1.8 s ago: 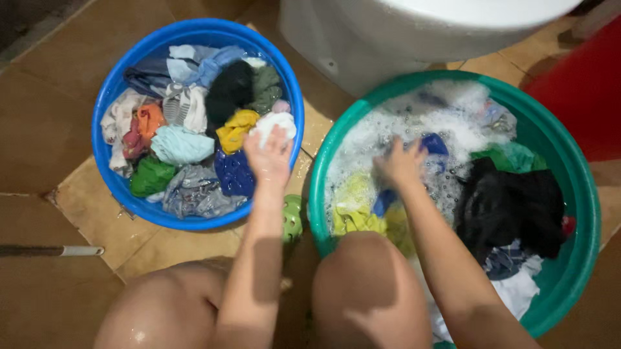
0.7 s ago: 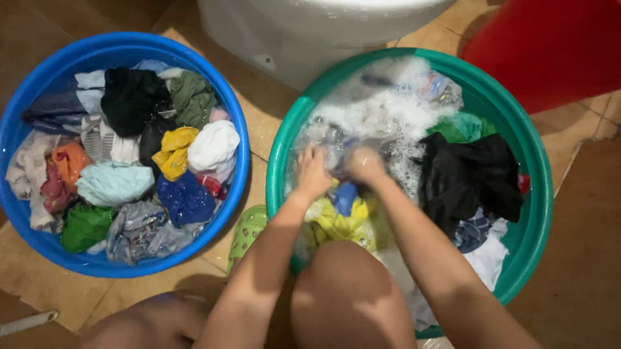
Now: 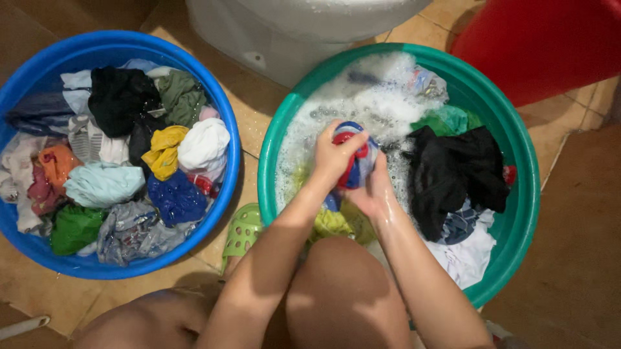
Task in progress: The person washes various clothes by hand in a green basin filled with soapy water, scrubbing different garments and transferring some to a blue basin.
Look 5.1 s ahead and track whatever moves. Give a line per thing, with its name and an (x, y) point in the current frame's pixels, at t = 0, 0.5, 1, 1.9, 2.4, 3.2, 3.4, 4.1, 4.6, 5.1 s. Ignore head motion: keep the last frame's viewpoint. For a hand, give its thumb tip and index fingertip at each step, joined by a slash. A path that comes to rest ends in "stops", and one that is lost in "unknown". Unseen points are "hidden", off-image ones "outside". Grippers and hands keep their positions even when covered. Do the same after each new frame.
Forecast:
red and blue garment: (354, 153) (365, 147) (233, 122) (171, 120) stops
beige-grey garment: hidden hidden hidden (348, 139) (355, 138) (336, 156) (369, 123) (387, 84) (290, 136) (219, 143)
left hand: (365, 134)/(355, 125) (379, 142)/(387, 148) (220, 98)/(222, 109) (297, 114)/(296, 117) (330, 130)/(329, 123) (322, 173)/(329, 152) (347, 154)/(340, 116) (374, 69)/(393, 79) (302, 128)/(303, 138) (238, 135)/(242, 112)
right hand: (376, 142)/(346, 140) (328, 174)/(327, 176) (326, 140)/(319, 117) (384, 129)/(389, 125) (366, 119)/(358, 112) (346, 165)/(339, 159) (404, 116)/(392, 107) (360, 86)/(368, 92) (280, 183)/(277, 162) (353, 203)/(361, 191)

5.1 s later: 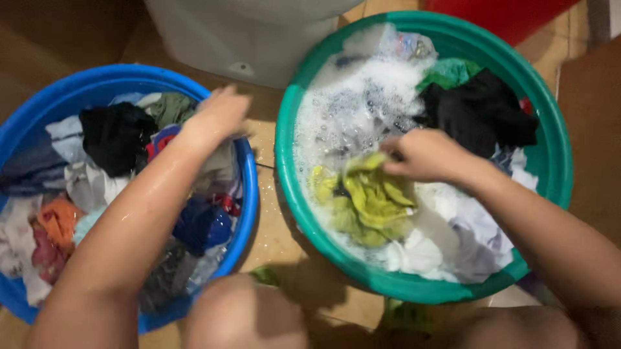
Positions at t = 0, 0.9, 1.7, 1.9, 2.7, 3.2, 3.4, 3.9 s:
yellow-green garment: (376, 197) (393, 142) (389, 127) (456, 78) (384, 143) (533, 84) (420, 110) (463, 104)
left hand: (248, 138)/(246, 114) (361, 136)/(353, 111) (357, 127)/(360, 112) (404, 99)/(393, 64) (383, 133)/(385, 128) (441, 122)/(419, 90) (422, 93)/(425, 75) (433, 127)/(445, 101)
right hand: (388, 170)/(391, 158) (436, 113)/(444, 115) (422, 127)/(434, 91) (492, 87)/(563, 24) (385, 152)/(378, 142) outside/(612, 45) (479, 125)/(456, 112) (523, 78)/(489, 60)

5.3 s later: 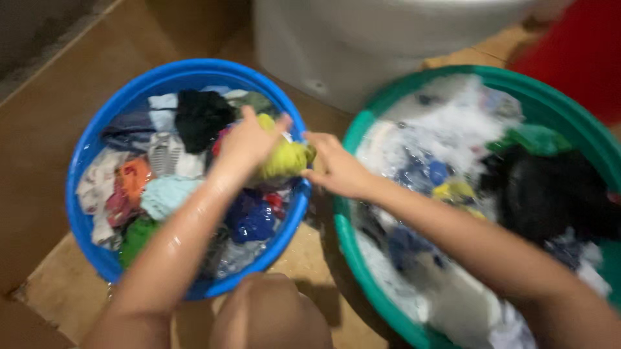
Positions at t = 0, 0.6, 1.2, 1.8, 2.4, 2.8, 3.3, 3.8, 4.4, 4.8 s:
yellow-green garment: (279, 155) (267, 176) (256, 195) stops
blue garment: (409, 247) (409, 247) (436, 215) (411, 204) (436, 178) (460, 170) (435, 184) (455, 168) (525, 177) (461, 214)
left hand: (295, 129)/(278, 132) (264, 186)/(258, 171) (439, 181)/(422, 184) (401, 196)/(404, 187) (431, 179)/(445, 155) (432, 187)/(441, 159) (428, 174)/(440, 146) (438, 198)/(429, 151) (515, 220)/(535, 158) (492, 213)/(501, 218)
right hand: (304, 177)/(305, 136) (269, 202)/(266, 196) (460, 190)/(457, 184) (421, 224)/(421, 207) (453, 198)/(453, 192) (504, 167)/(506, 168) (470, 177)/(473, 172) (498, 149)/(503, 144) (559, 151)/(534, 148) (434, 255)/(441, 243)

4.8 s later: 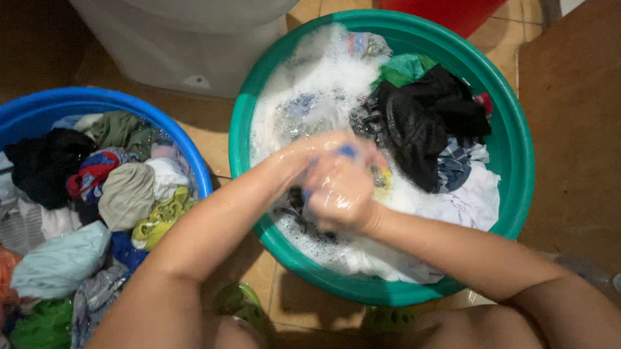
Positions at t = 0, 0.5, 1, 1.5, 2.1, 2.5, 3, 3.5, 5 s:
blue garment: (342, 157) (208, 169) (128, 181) stops
off-white garment: (383, 257) (383, 257) (383, 257) (383, 257) (366, 149) (310, 136) (326, 75) (377, 40) (344, 112)
left hand: (362, 147)/(376, 148) (233, 148)/(227, 136) (253, 123)/(247, 111) (317, 162)/(324, 140) (353, 136)/(364, 115) (313, 146)/(308, 106) (305, 107)/(292, 69) (308, 30)/outside (394, 13)/outside
right hand: (316, 208)/(314, 196) (291, 174)/(273, 145) (297, 153)/(308, 152) (383, 199)/(391, 178) (411, 92)/(398, 88) (321, 151)/(318, 127) (353, 37)/(353, 36) outside outside

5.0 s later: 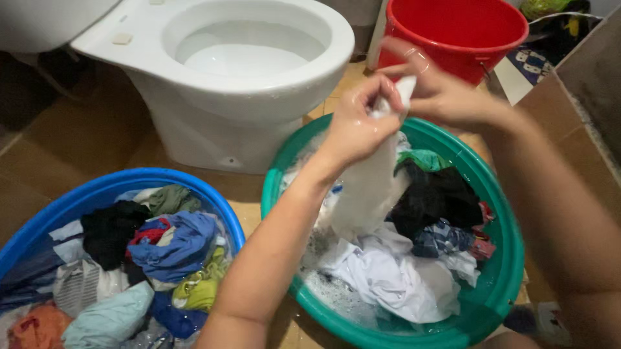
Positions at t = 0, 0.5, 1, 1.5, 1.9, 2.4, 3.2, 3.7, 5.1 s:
off-white garment: (371, 170) (364, 165) (415, 121) (402, 143) (405, 156) (389, 176) (378, 189) (347, 219) (391, 147)
left hand: (393, 116)/(393, 106) (391, 118)/(408, 68) (302, 184)/(281, 158) (294, 187)/(268, 173) (310, 193)/(274, 180) (406, 123)/(407, 104) (318, 203)/(323, 172) (330, 220)/(335, 208) (391, 130)/(377, 111)
right hand: (394, 108)/(378, 74) (380, 130)/(367, 121) (432, 64)/(431, 46) (421, 98)/(427, 86) (420, 111)/(410, 98) (422, 108)/(415, 93) (422, 183)/(430, 166) (354, 223)/(359, 198) (416, 153)/(374, 180)

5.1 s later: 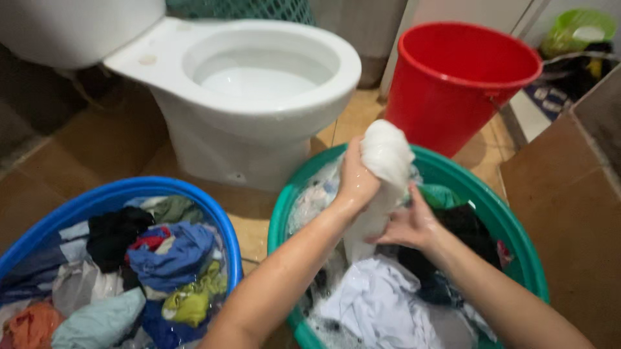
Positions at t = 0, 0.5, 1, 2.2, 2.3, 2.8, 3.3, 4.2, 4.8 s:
off-white garment: (381, 174) (387, 191) (363, 186) (179, 247) (182, 243) (201, 250) (187, 238) stops
pale lavender shirt: (378, 302) (378, 302) (378, 302) (378, 302) (378, 302) (378, 302) (363, 213) (385, 190) (346, 253)
left hand: (384, 157)/(370, 139) (356, 239)/(379, 233) (353, 166)/(349, 152) (183, 231)/(150, 214) (197, 239)/(174, 219) (185, 212)/(173, 207) (352, 246)/(345, 214) (364, 242)/(342, 200) (349, 264)/(344, 232)
right hand: (410, 181)/(369, 206) (429, 161)/(404, 153) (398, 172)/(369, 172) (188, 272)/(180, 251) (199, 267)/(206, 259) (299, 281)/(284, 257) (365, 200)/(364, 178) (407, 172)/(393, 167) (350, 265)/(350, 245)

